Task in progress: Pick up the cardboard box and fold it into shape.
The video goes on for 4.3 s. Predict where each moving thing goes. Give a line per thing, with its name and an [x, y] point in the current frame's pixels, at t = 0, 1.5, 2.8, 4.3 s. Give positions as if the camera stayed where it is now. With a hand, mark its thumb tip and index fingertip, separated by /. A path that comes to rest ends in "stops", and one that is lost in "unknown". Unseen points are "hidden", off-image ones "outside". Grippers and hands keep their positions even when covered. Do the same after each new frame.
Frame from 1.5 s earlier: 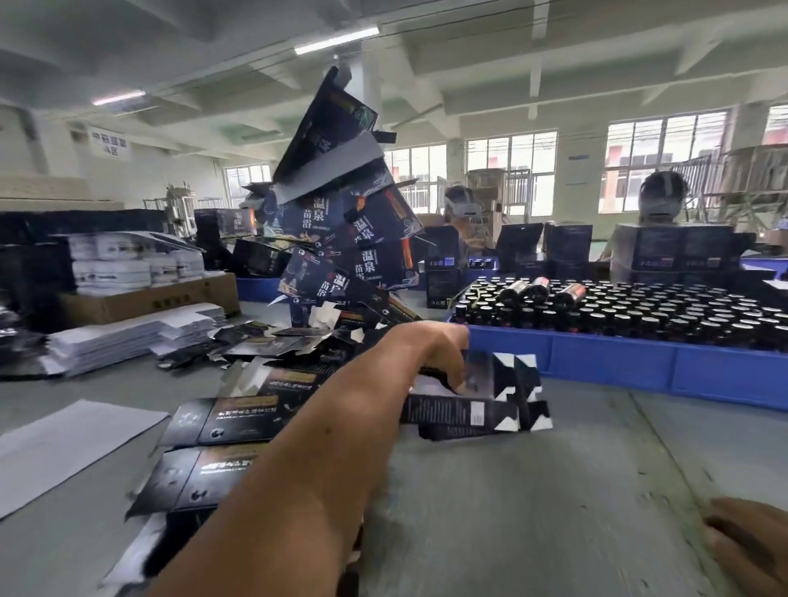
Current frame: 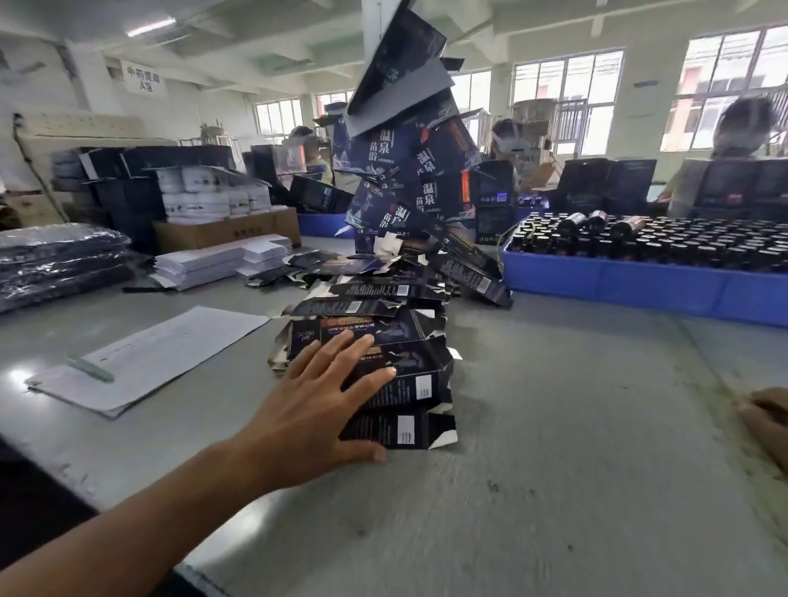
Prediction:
black printed cardboard box: hidden hidden [648, 399] [623, 402]

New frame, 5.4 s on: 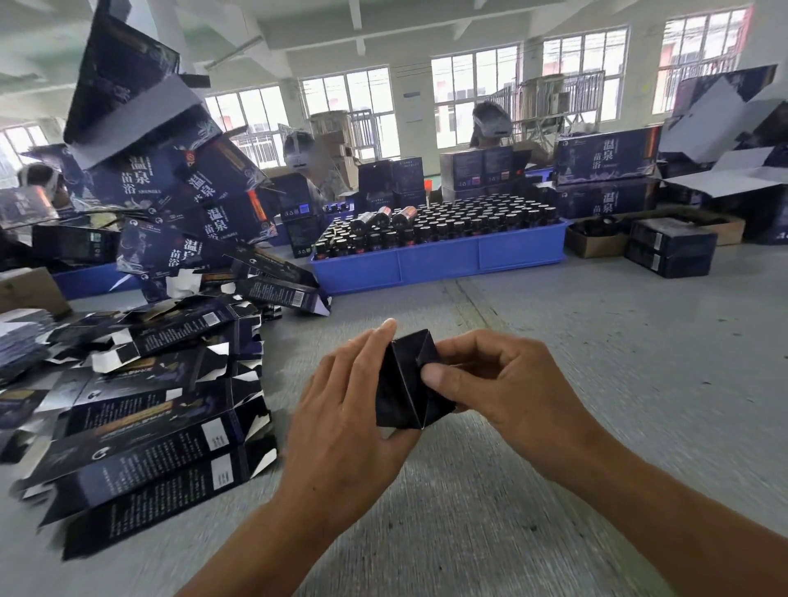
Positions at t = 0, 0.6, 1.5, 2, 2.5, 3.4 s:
black printed cardboard box: [401, 379] [417, 334] [412, 404] stops
left hand: [430, 418]/[385, 320] [387, 356]/[341, 295] [393, 374]/[386, 344] [389, 379]/[387, 345] [392, 384]/[392, 352] [385, 361]/[378, 346]
right hand: [427, 373]/[424, 356] [451, 386]/[445, 348] [432, 356]/[449, 276] [445, 348]/[439, 282] [448, 364]/[446, 311] [442, 353]/[422, 326]

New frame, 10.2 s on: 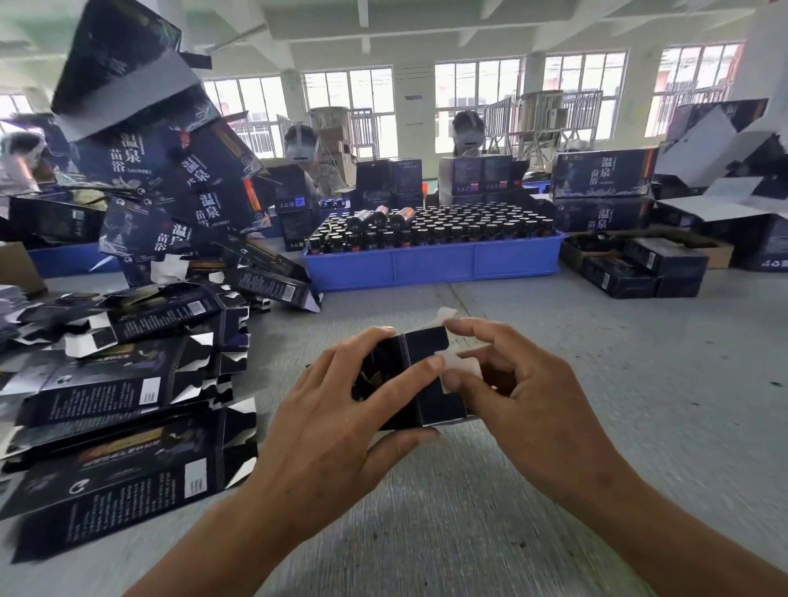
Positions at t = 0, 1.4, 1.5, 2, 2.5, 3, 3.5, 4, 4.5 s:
black printed cardboard box: [400, 379] [395, 382] [395, 383] [403, 387] [412, 387] [408, 382] [396, 379] [390, 360] [394, 362]
left hand: [427, 424]/[426, 347] [412, 428]/[419, 365] [414, 426]/[419, 370] [427, 425]/[399, 329] [436, 429]/[397, 334] [441, 430]/[396, 327] [428, 420]/[389, 327] [427, 414]/[367, 297] [400, 419]/[410, 318]
right hand: [445, 372]/[442, 312] [431, 395]/[428, 357] [430, 396]/[427, 351] [433, 381]/[431, 345] [437, 376]/[433, 357] [433, 373]/[431, 355] [426, 402]/[418, 348] [421, 402]/[414, 344] [439, 373]/[459, 312]

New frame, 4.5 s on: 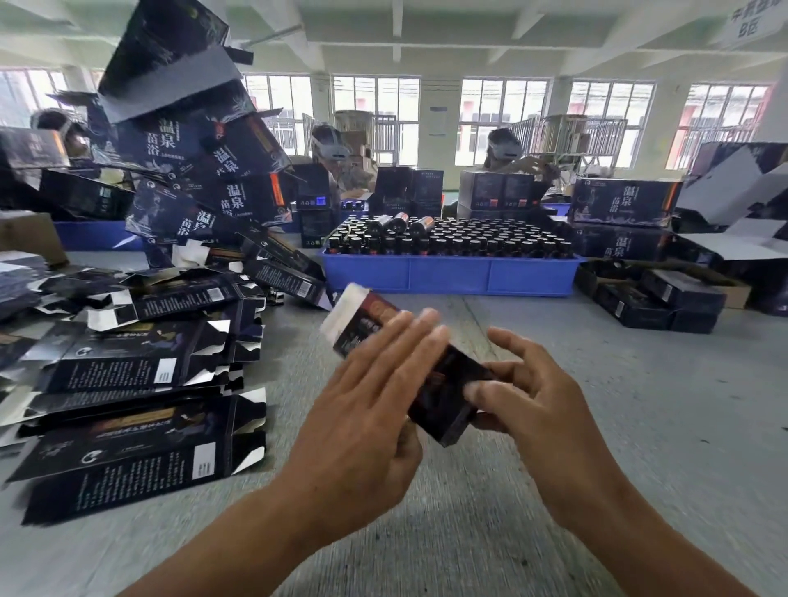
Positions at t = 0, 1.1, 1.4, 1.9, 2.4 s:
black printed cardboard box: [412, 367] [434, 418] stops
left hand: [412, 424]/[434, 325] [411, 377]/[412, 353] [409, 375]/[418, 349] [397, 365]/[400, 345] [397, 377]/[413, 343]
right hand: [458, 382]/[480, 324] [479, 375]/[463, 353] [472, 376]/[468, 339] [483, 371]/[467, 350] [473, 374]/[460, 361]

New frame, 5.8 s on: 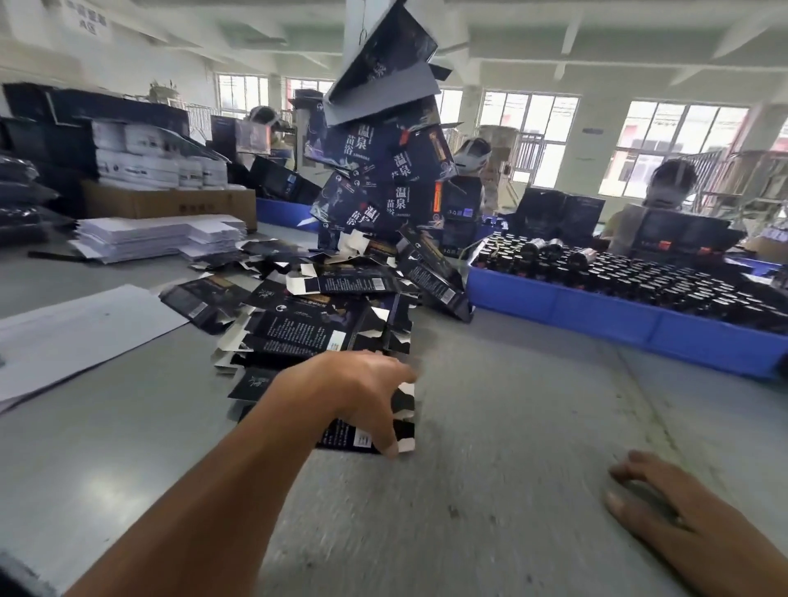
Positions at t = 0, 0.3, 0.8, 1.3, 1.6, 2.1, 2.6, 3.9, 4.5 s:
black printed cardboard box: hidden [389, 436] [509, 461] [569, 458] [568, 427] [612, 450] [624, 438] [619, 429] [642, 453]

